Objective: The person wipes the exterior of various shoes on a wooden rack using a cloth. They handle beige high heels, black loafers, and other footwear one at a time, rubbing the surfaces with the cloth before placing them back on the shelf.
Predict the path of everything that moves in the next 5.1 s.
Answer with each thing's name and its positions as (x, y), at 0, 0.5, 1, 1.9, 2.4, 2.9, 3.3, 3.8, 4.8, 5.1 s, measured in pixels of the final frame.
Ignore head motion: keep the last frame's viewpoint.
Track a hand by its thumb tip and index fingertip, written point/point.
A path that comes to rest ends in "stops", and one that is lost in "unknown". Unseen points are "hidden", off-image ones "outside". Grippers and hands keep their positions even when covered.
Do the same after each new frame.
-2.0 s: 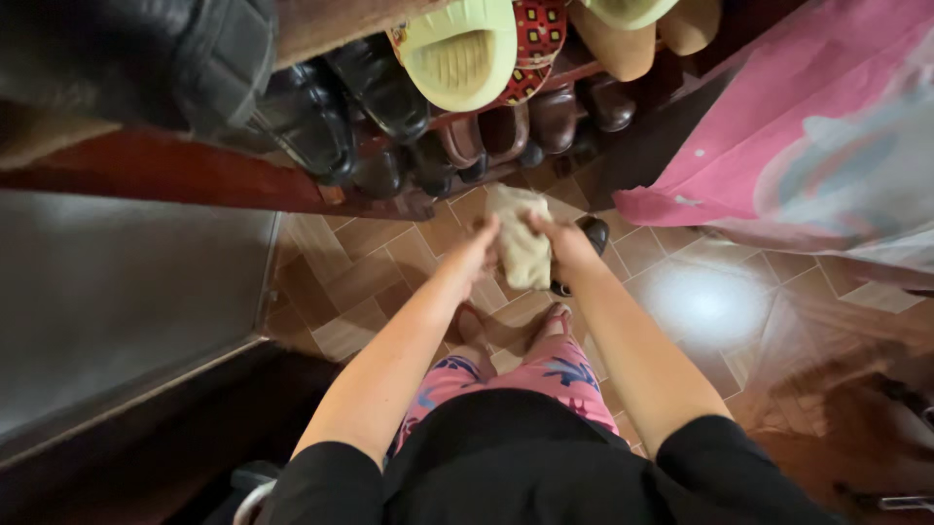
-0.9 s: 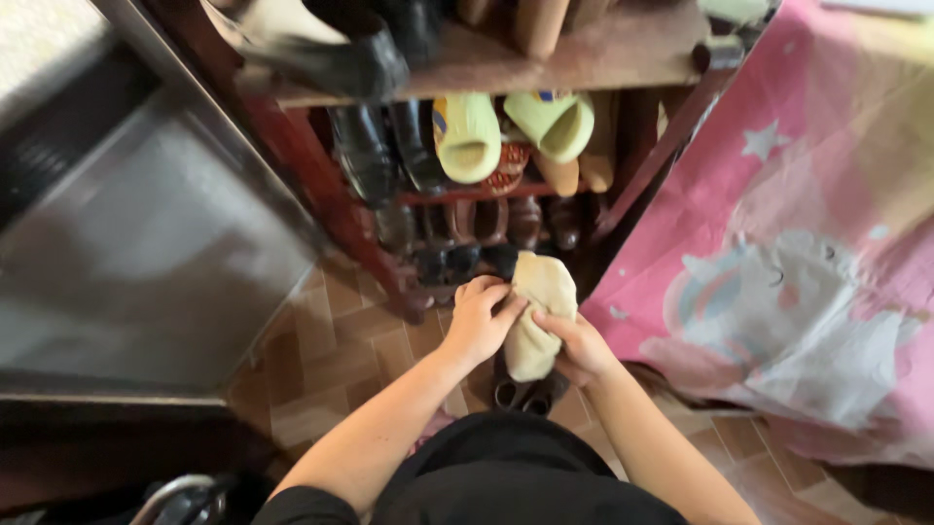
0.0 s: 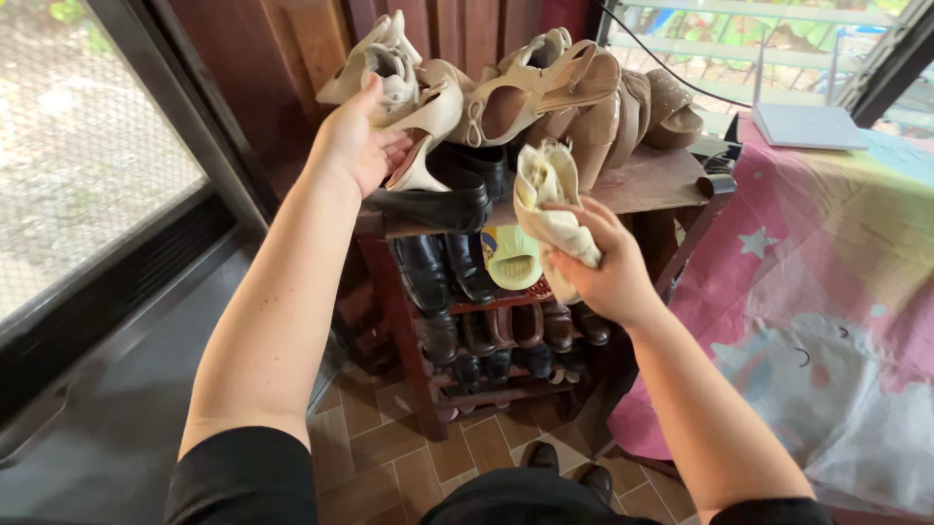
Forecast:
cream cleaning cloth: (553, 213) (666, 289) (629, 422) (693, 389) (692, 389) (678, 362) (642, 388) (636, 468) (609, 372) (588, 282)
beige slingback high heel with bow: (425, 131) (425, 167) (590, 391) (642, 423) (633, 406) (588, 427) (577, 420) (614, 381) (585, 287) (579, 225)
left hand: (377, 79)/(398, 102) (392, 113)/(388, 102) (589, 400)/(607, 393) (569, 421)/(576, 419) (563, 385)/(628, 396) (612, 449)/(613, 425) (574, 430)/(597, 415) (577, 376)/(603, 373) (566, 351)/(555, 322) (551, 313)/(540, 282)
right hand: (551, 258)/(550, 213) (654, 313)/(663, 283) (645, 390)/(613, 395) (664, 424)/(691, 390) (679, 426)/(701, 392) (684, 401)/(679, 368) (672, 432)/(659, 404) (646, 475)/(634, 442) (603, 336)/(597, 316) (592, 243)/(583, 233)

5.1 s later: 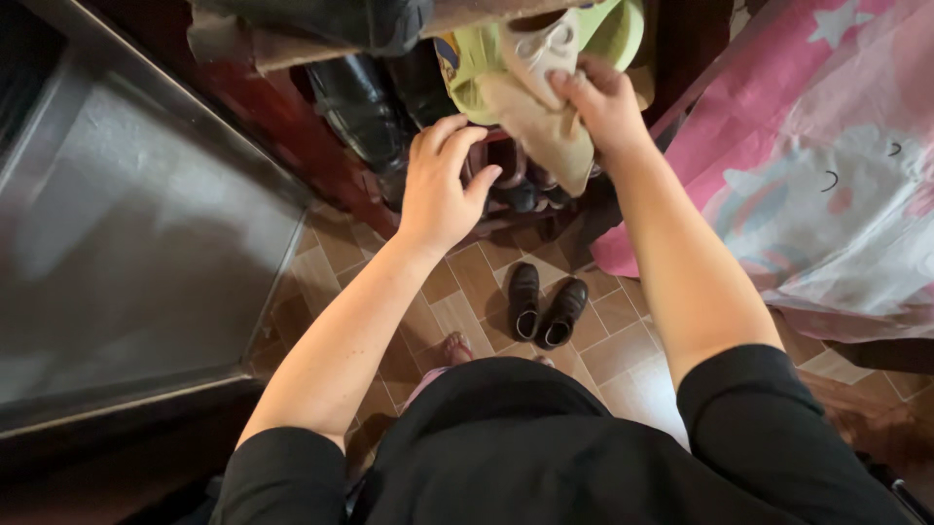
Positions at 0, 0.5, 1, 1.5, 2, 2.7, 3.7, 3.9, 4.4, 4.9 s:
cream cleaning cloth: (549, 134) (559, 185) (595, 185) (612, 185) (594, 201) (624, 274) (554, 236) (656, 218) (614, 246) (617, 232)
beige slingback high heel with bow: (540, 47) (527, 63) stops
beige slingback high heel with bow: hidden hidden hidden outside (568, 152) (577, 252) (495, 279) (527, 245) (547, 227) (563, 248)
left hand: (494, 174)/(479, 133) (535, 155)/(531, 97) outside outside (535, 159)/(482, 117) (515, 251)/(535, 256) (521, 301)/(542, 271) (505, 274)/(541, 250) (499, 257)/(521, 264) (509, 283)/(503, 282)
right hand: (559, 78)/(552, 63) (561, 144)/(562, 142) (617, 187)/(584, 177) (635, 181)/(608, 165) (698, 186)/(633, 145) (637, 258)/(657, 236) (580, 285)/(563, 252) (641, 265)/(651, 223) (607, 266)/(614, 242) (578, 274)/(610, 238)

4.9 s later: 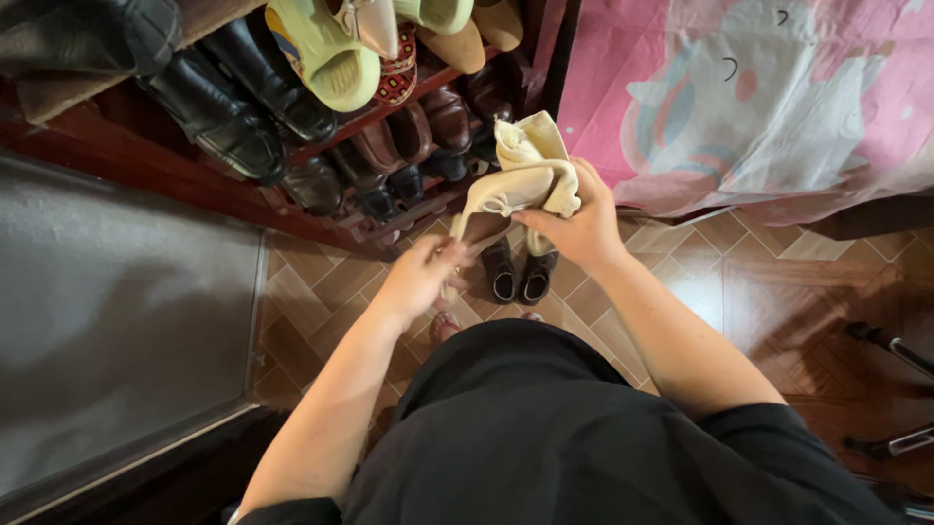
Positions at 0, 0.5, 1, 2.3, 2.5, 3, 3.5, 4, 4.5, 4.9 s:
cream cleaning cloth: (540, 163) (520, 183) (512, 176) (533, 168) (527, 146) (559, 161) (473, 228) (528, 256) (513, 243) (504, 270)
beige slingback high heel with bow: (498, 197) (479, 196) (471, 192) (437, 167) (494, 176) (508, 179) (416, 199) (411, 195) (451, 187) (469, 141)
left hand: (459, 248)/(457, 248) (415, 200)/(466, 199) (394, 207)/(489, 175) (337, 193)/(434, 156) (412, 198)/(490, 176) (486, 253)/(496, 255) (405, 218)/(479, 215) (346, 202)/(420, 169) (470, 241)/(470, 202) (496, 258)/(491, 209)
right hand: (517, 218)/(535, 172) (501, 223)/(512, 183) (513, 228)/(510, 191) (508, 221)/(509, 184) (502, 198)/(512, 166) (533, 171)/(548, 153) (503, 257)/(470, 234) (527, 233)/(518, 237) (513, 229)/(510, 219) (497, 236)/(484, 229)

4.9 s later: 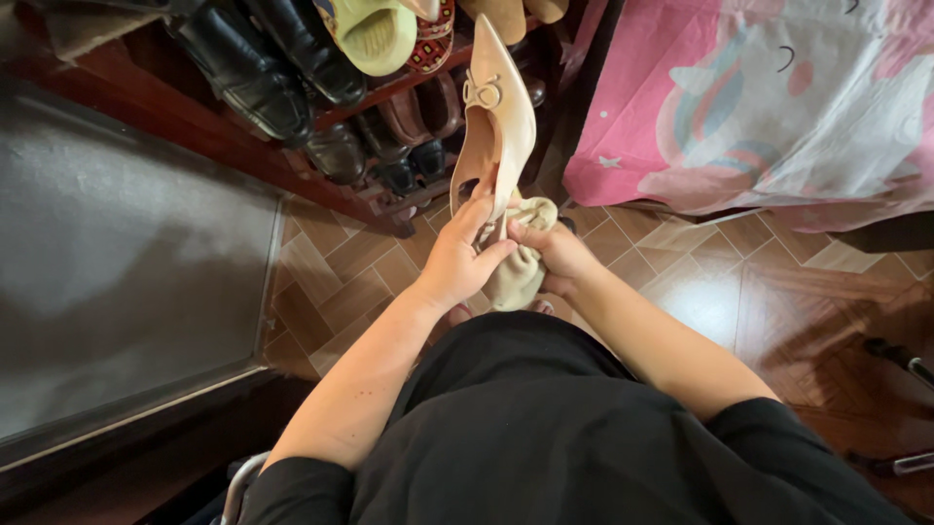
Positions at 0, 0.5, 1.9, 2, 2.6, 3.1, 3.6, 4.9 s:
cream cleaning cloth: (518, 260) (530, 202) (535, 221) (525, 218) (423, 61) (330, 18) (334, 51) (386, 19)
beige slingback high heel with bow: (493, 124) (457, 125) (501, 171) (489, 161) (317, 24) outside (316, 2) outside
pair of black leather dress loafers: (277, 69) (277, 69) (277, 69) (277, 69) (277, 69) (277, 69) (286, 63) (391, 134)
left hand: (513, 247)/(512, 196) (505, 222)/(485, 176) (491, 248)/(446, 185) (479, 247)/(430, 189) (338, 63)/(308, 52) (335, 15)/outside outside (373, 85)/(356, 92)
right hand: (514, 224)/(500, 216) (532, 239)/(534, 209) (516, 184)/(521, 174) (500, 182)/(506, 166) (417, 87)/(416, 59) (363, 52)/outside (355, 66)/(306, 22) (399, 3)/outside

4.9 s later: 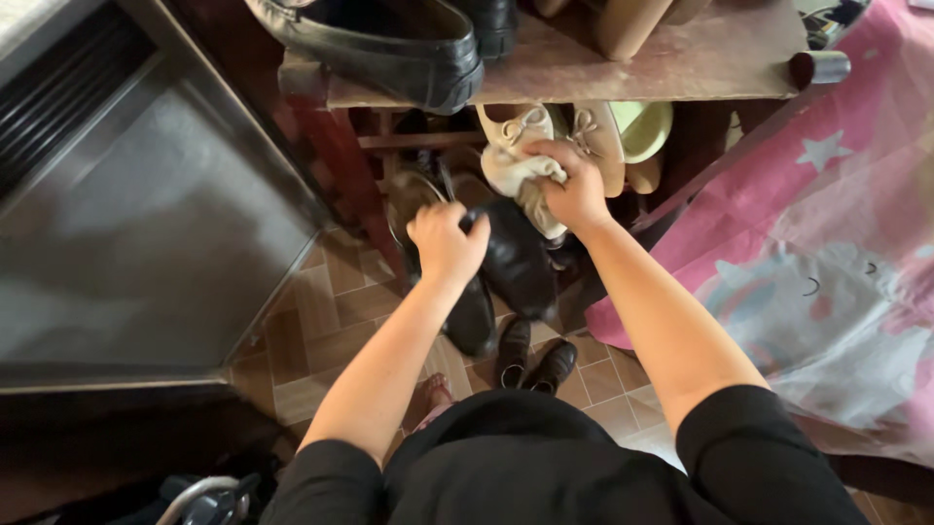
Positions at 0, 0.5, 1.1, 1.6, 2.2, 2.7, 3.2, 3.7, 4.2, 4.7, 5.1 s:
cream cleaning cloth: (522, 182) (462, 184) (561, 318) (554, 485) (541, 411) (523, 340) (507, 292) (507, 298) (529, 345) (540, 326) (559, 319)
beige slingback high heel with bow: (517, 128) (430, 135) (429, 171) (429, 171) (429, 171) (429, 171) (429, 171) (429, 171) (429, 171) (429, 171) (437, 151)
pair of black leather dress loafers: (477, 260) (457, 314) (467, 337) (483, 380) (496, 332) (497, 281) (494, 259) (487, 264) (460, 283) stops
left hand: (484, 220)/(467, 217) (465, 291)/(450, 289) (480, 323)/(466, 320) (498, 370)/(483, 363) (493, 333)/(497, 311) (491, 275)/(499, 266) (482, 241)/(470, 229) (476, 265)/(467, 271) (517, 324)/(519, 329) (543, 308)/(524, 289) (493, 175)/(478, 167)
right hand: (537, 175)/(530, 148) (480, 191)/(449, 165) (555, 303)/(559, 279) (532, 440)/(535, 431) (538, 376)/(539, 375) (524, 316)/(521, 313) (507, 270)/(506, 274) (505, 272)/(509, 271) (531, 331)/(532, 316) (540, 330)/(538, 317) (556, 327)/(559, 311)

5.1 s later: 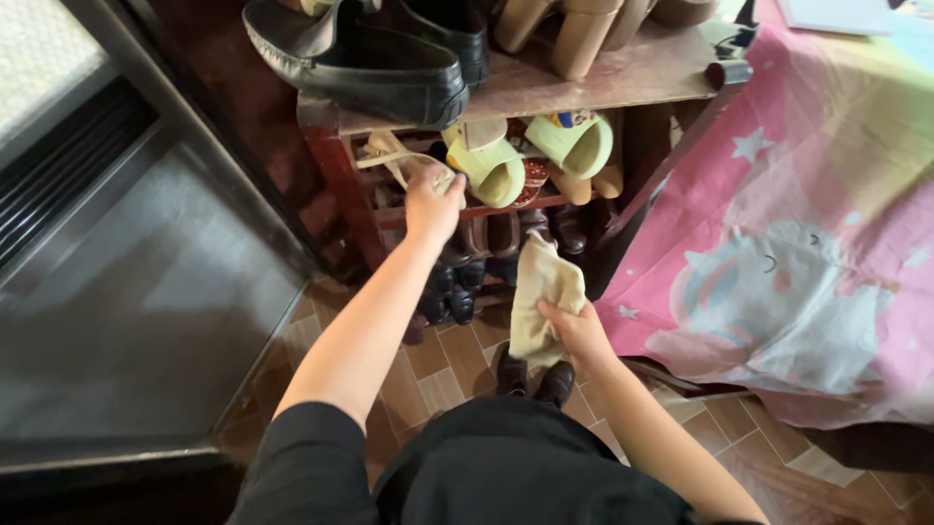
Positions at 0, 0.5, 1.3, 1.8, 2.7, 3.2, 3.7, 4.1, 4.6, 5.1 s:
cream cleaning cloth: (543, 296) (538, 197) (435, 175) (429, 198) (473, 192) (464, 203) (498, 263) (526, 286) (569, 317) (604, 327)
beige slingback high heel with bow: (483, 133) (479, 153) (418, 150) (414, 155) (420, 169) (421, 177) (432, 192) stops
beige slingback high heel with bow: (412, 166) (415, 183) (386, 171) (381, 176) (381, 193) stops
left hand: (463, 179)/(449, 177) (472, 207)/(435, 183) (414, 214)/(398, 186) (405, 205)/(378, 178) (449, 208)/(424, 153) (432, 214)/(425, 165) (482, 243)/(482, 239) (526, 284)/(508, 263) (551, 301)/(542, 292) (600, 310)/(591, 281)
right hand: (541, 302)/(542, 290) (479, 193)/(459, 136) (450, 174)/(461, 154) (427, 185)/(442, 166) (481, 174)/(483, 170) (469, 186)/(476, 176) (513, 264)/(507, 253) (538, 304)/(546, 278) (592, 322)/(577, 302) (621, 319)/(581, 287)

